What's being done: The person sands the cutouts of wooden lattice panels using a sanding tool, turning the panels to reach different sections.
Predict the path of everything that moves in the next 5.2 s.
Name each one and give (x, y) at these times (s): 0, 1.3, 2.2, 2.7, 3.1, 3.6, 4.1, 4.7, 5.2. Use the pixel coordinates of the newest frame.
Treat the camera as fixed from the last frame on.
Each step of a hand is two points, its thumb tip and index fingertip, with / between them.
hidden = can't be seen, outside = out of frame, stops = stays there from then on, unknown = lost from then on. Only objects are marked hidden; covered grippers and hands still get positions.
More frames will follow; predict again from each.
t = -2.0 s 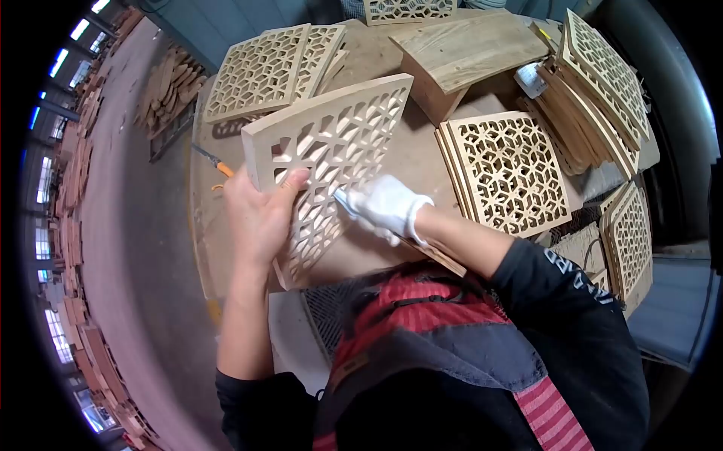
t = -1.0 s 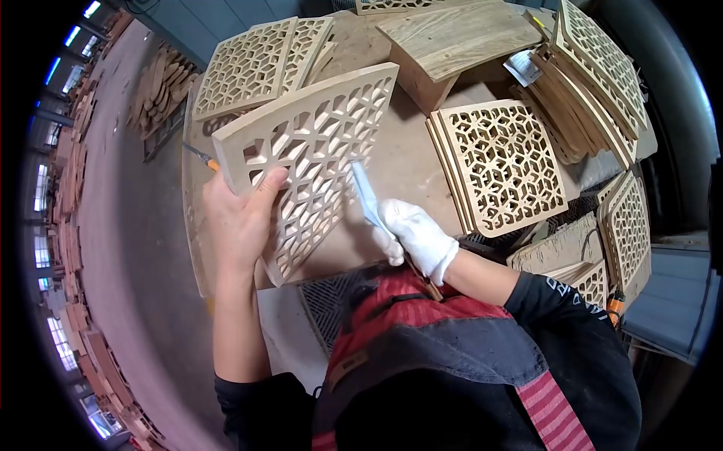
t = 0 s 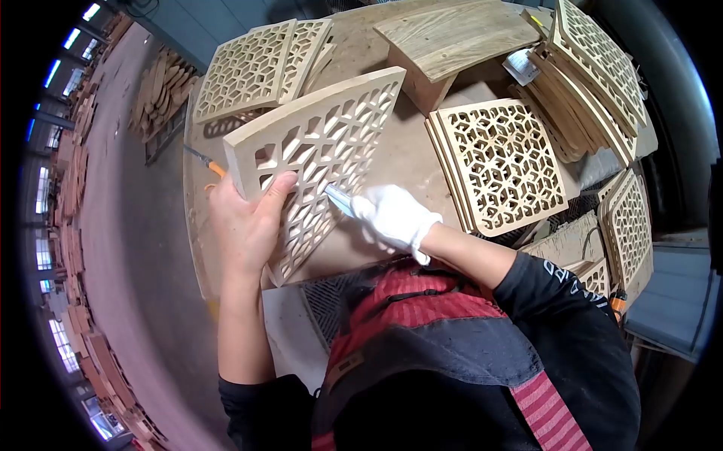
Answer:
wooden lattice panel: (316, 169) (305, 167) (333, 161) (344, 155) (321, 152) (323, 151) (320, 150) (337, 149) (343, 148)
blue-tipped sanding stick: (342, 202) (374, 232) (344, 205) (349, 204) (383, 241) (375, 196) (353, 200) stops
left hand: (290, 174)/(277, 163) (253, 179)/(246, 167) (288, 182)/(271, 167) (303, 177)/(281, 163) (257, 170)/(247, 152) (263, 165)/(252, 147) (260, 154)/(251, 142) (294, 165)/(278, 153) (297, 159)/(281, 146)
right hand: (350, 197)/(361, 224) (383, 237)/(397, 248) (335, 205)/(347, 214) (357, 208)/(353, 212) (396, 245)/(386, 245) (398, 212)/(379, 202) (380, 214)/(357, 196) (357, 199)/(358, 205) (364, 211)/(358, 209)

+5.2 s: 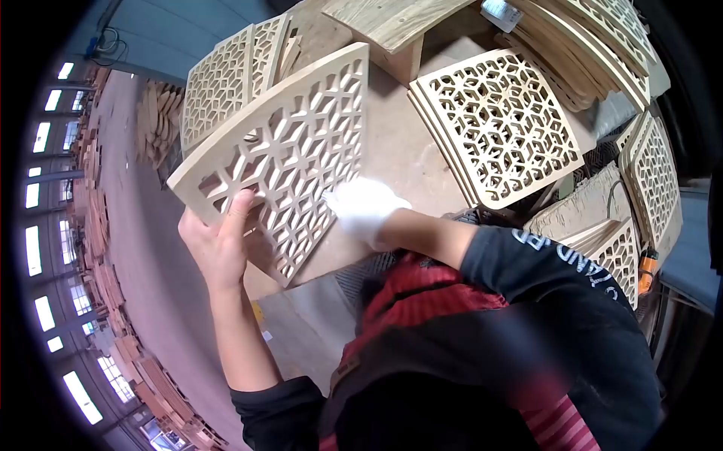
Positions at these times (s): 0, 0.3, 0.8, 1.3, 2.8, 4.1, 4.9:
wooden lattice panel: (289, 161) (279, 167) (275, 173) (275, 176) (274, 176) (283, 212) (273, 200)
blue-tipped sanding stick: (329, 197) (380, 224) (367, 215) (362, 213) (296, 168) (433, 109) (419, 94)
left hand: (242, 189)/(229, 177) (221, 192)/(211, 178) (213, 195)/(204, 181) (216, 218)/(205, 204) (233, 222)/(217, 203) (274, 289)/(275, 281) (276, 295)/(282, 295)
right hand: (345, 210)/(340, 207) (397, 234)/(381, 221) (384, 224)/(390, 228) (379, 223)/(386, 226) (346, 194)/(338, 187) (443, 103)/(427, 128) (431, 96)/(413, 118)

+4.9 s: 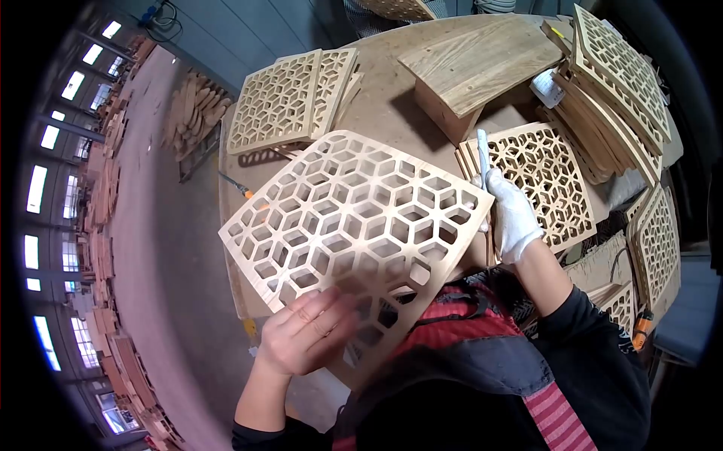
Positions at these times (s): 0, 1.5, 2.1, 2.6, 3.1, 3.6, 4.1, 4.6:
wooden lattice panel: (356, 231) (349, 224) (352, 232) (373, 206) (364, 198) (408, 231) (397, 228) (397, 234)
blue-tipped sanding stick: (485, 163) (483, 176) (486, 175) (488, 162) (412, 270) (398, 290) (391, 283) (392, 283)
left hand: (341, 316)/(349, 317) (345, 329)/(355, 319) (354, 335)/(359, 320) (324, 279)/(315, 268) (326, 254)/(299, 234) (361, 261)/(336, 233) (381, 264)/(361, 238) (387, 259)/(370, 242)
right hand: (494, 167)/(476, 183) (491, 181)/(475, 198) (495, 182)/(480, 196) (494, 168)/(482, 178) (424, 273)/(427, 281) (406, 295)/(409, 303) (398, 296)/(389, 278) (395, 295)/(391, 288)

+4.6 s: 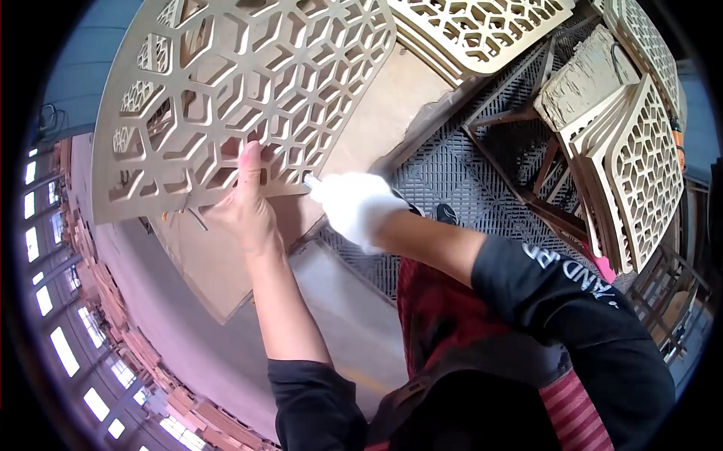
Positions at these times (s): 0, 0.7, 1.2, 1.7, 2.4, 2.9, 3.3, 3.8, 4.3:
blue-tipped sanding stick: (314, 184) (320, 184) (314, 182) (328, 189) (326, 187) (312, 181) (354, 174) (320, 163) (326, 164)
left hand: (249, 145)/(211, 136) (258, 148)/(217, 138) (267, 157)/(224, 148) (269, 158)/(225, 150) (269, 157)/(226, 146) (262, 156)/(220, 147) (251, 154)/(231, 143) (257, 156)/(229, 145) (262, 156)/(218, 145)
right hand: (326, 200)/(319, 193) (340, 210)/(319, 179) (326, 201)/(327, 197) (350, 211)/(338, 201) (354, 222)/(335, 200) (326, 193)/(321, 186) (389, 205)/(387, 199) (334, 174)/(318, 155) (337, 180)/(319, 165)

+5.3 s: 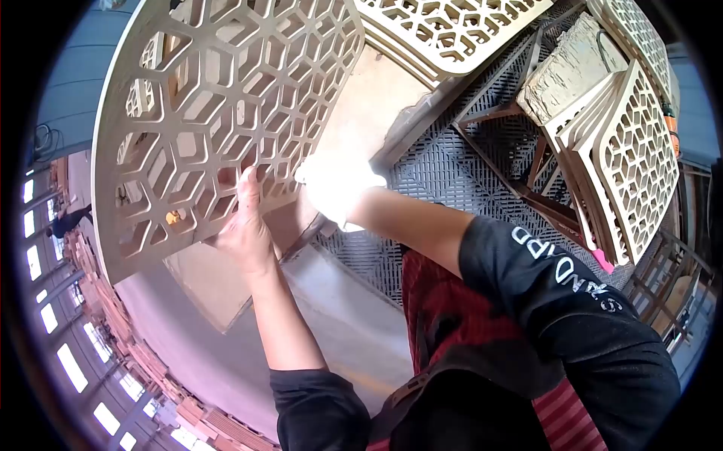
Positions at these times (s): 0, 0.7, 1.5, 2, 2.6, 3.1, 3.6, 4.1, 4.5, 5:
wooden lattice panel: (224, 124) (224, 119) (219, 120) (219, 121) (217, 123) (220, 117) (220, 115) (220, 115) (215, 107) (211, 107)
blue-tipped sanding stick: (302, 175) (302, 174) (328, 159) (314, 155) (322, 157) (311, 150) (325, 160) (344, 144) (325, 134) (313, 125)
left hand: (244, 174)/(209, 164) (247, 174)/(211, 166) (237, 167)/(207, 160) (242, 171)/(216, 162) (240, 170)/(230, 162) (244, 167)/(204, 158) (245, 169)/(210, 160) (236, 166)/(220, 161) (236, 160)/(229, 154) (222, 152)/(209, 145)
right hand: (319, 179)/(315, 182) (319, 183)/(319, 183) (357, 175)/(348, 166) (322, 165)/(317, 159) (344, 170)/(321, 156) (301, 150)/(331, 173) (334, 164)/(347, 189) (368, 161)/(374, 162) (349, 140)/(318, 131) (324, 125)/(338, 150)

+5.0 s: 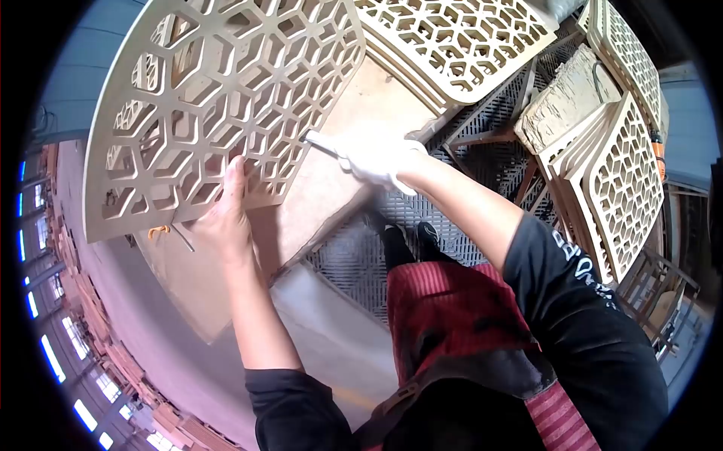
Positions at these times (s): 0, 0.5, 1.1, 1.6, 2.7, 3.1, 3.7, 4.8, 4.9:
wooden lattice panel: (224, 113) (225, 109) (226, 109) (226, 100) (212, 90) (211, 95) (219, 91) stops
blue-tipped sanding stick: (324, 143) (313, 134) (322, 148) (317, 136) (304, 113) (291, 111) (302, 125) (307, 129) (303, 119)
left hand: (232, 161)/(218, 153) (234, 165)/(219, 157) (240, 167)/(214, 158) (225, 154)/(221, 146) (211, 144)/(209, 141) (223, 149)/(206, 142) (224, 150)/(212, 142) (237, 162)/(208, 155) (236, 160)/(207, 152)
right hand: (336, 144)/(348, 170) (309, 128)/(316, 161) (332, 146)/(350, 175) (337, 149)/(313, 137) (327, 121)/(292, 109) (296, 121)/(301, 122) (314, 127)/(321, 145) (319, 142)/(307, 127) (312, 128)/(299, 112)

